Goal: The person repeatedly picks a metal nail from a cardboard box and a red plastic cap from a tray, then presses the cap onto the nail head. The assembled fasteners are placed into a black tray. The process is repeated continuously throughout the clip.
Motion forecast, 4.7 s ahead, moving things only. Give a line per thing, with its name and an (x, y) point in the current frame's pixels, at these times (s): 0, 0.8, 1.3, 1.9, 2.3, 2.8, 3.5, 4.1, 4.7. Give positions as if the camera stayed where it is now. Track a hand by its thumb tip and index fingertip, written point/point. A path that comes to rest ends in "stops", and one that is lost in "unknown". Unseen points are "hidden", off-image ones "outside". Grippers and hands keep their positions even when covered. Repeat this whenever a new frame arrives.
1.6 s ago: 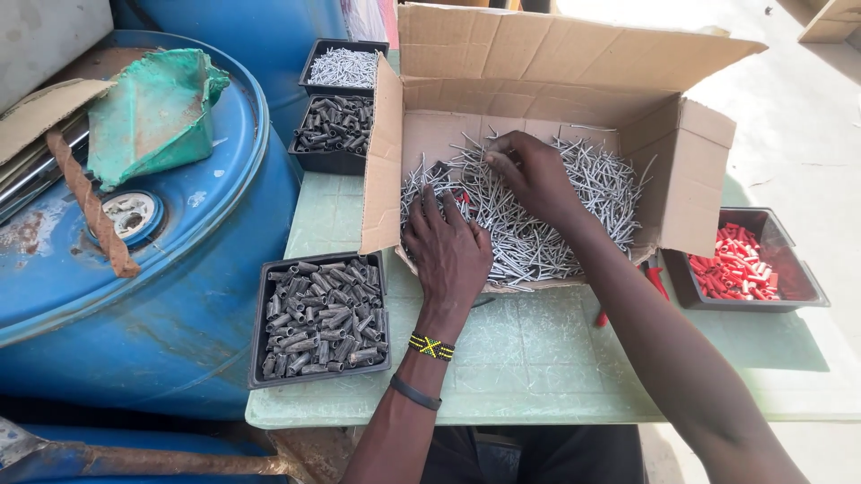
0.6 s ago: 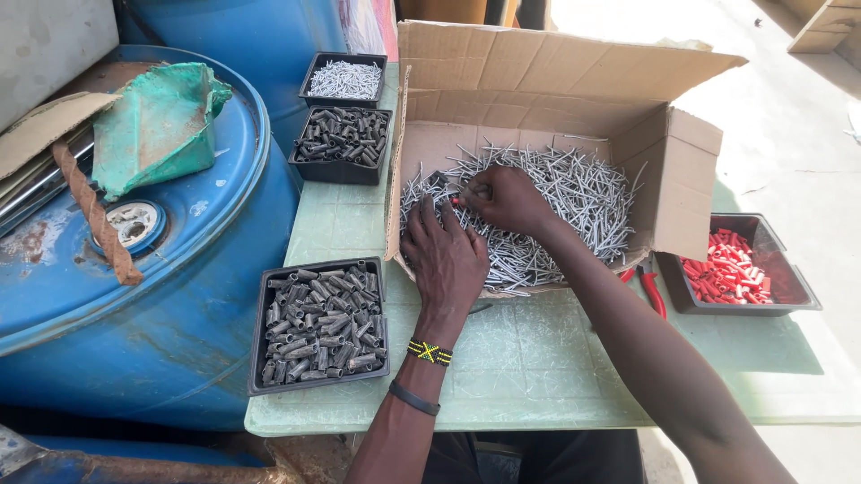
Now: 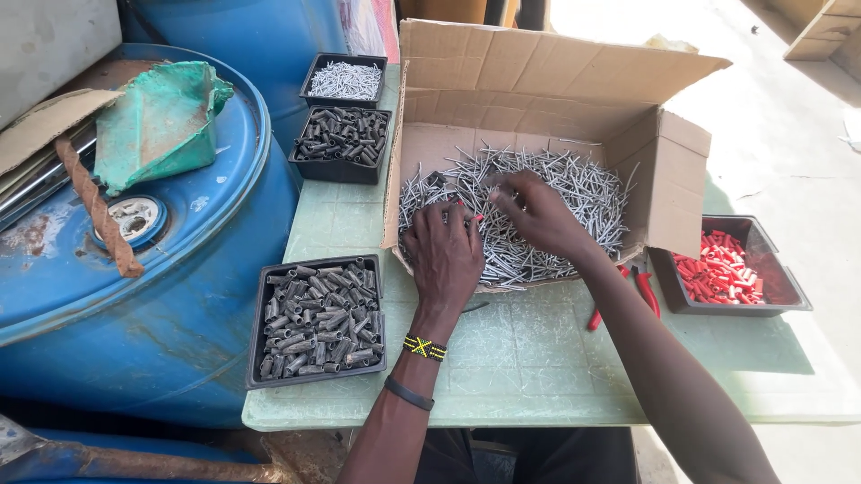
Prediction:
small red plastic cap: (479, 218) (499, 230) (513, 238) (715, 202) hidden hidden hidden hidden hidden
left hand: (471, 223)/(466, 221) (476, 229)/(463, 235) (508, 232)/(499, 233) (501, 231)/(501, 230) (497, 234)/(503, 231) (445, 230)/(456, 213) (445, 231)/(453, 212) (434, 237)/(437, 205) (433, 235)/(437, 204)
right hand: (494, 196)/(488, 179) (454, 253)/(440, 241) (521, 250)/(515, 227) (704, 214)/(714, 203) (800, 250)/(798, 230) (469, 192)/(459, 188) (447, 193)/(434, 184) (449, 198)/(425, 184) (453, 190)/(424, 193)

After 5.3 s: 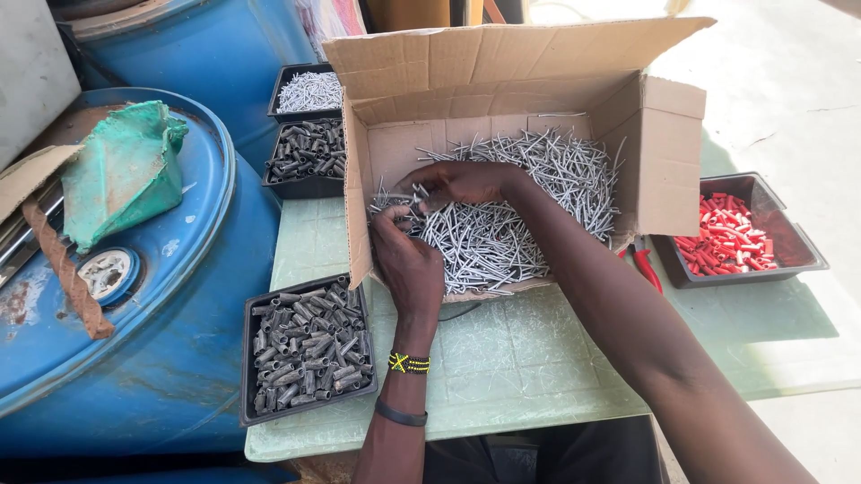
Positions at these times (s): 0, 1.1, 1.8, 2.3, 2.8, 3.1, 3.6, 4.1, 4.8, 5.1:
short black plastic sleeve: hidden hidden (455, 151) (419, 200) hidden hidden hidden hidden hidden hidden
left hand: (405, 241)/(406, 208) (421, 231)/(417, 204) (430, 226)/(423, 201) (442, 225)/(439, 211) (437, 224)/(438, 209) (435, 236)/(436, 227) (424, 225)/(415, 205) (407, 238)/(415, 202) (417, 236)/(429, 210) (417, 235)/(429, 211)
right hand: (420, 208)/(391, 194) (466, 162)/(430, 124) (470, 156)/(441, 135) (425, 207)/(400, 181) (285, 311)/(256, 326) (258, 307)/(223, 306) (344, 358)/(326, 372) (453, 203)/(439, 200) (472, 199)/(445, 193) (453, 208)/(441, 206)

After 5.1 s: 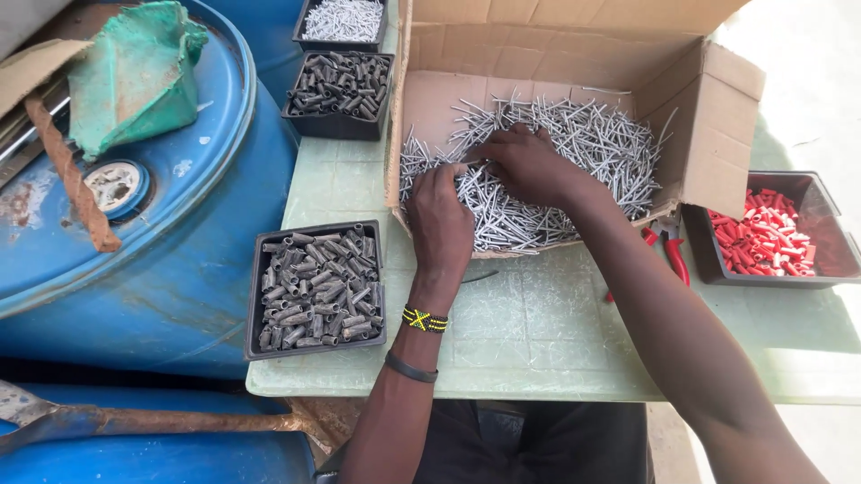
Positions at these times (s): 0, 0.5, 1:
left hand: (447, 192)/(464, 168) (455, 188)/(470, 166) (522, 137)/(533, 123)
right hand: (489, 169)/(476, 165) (528, 145)/(523, 131) (549, 140)/(542, 122)

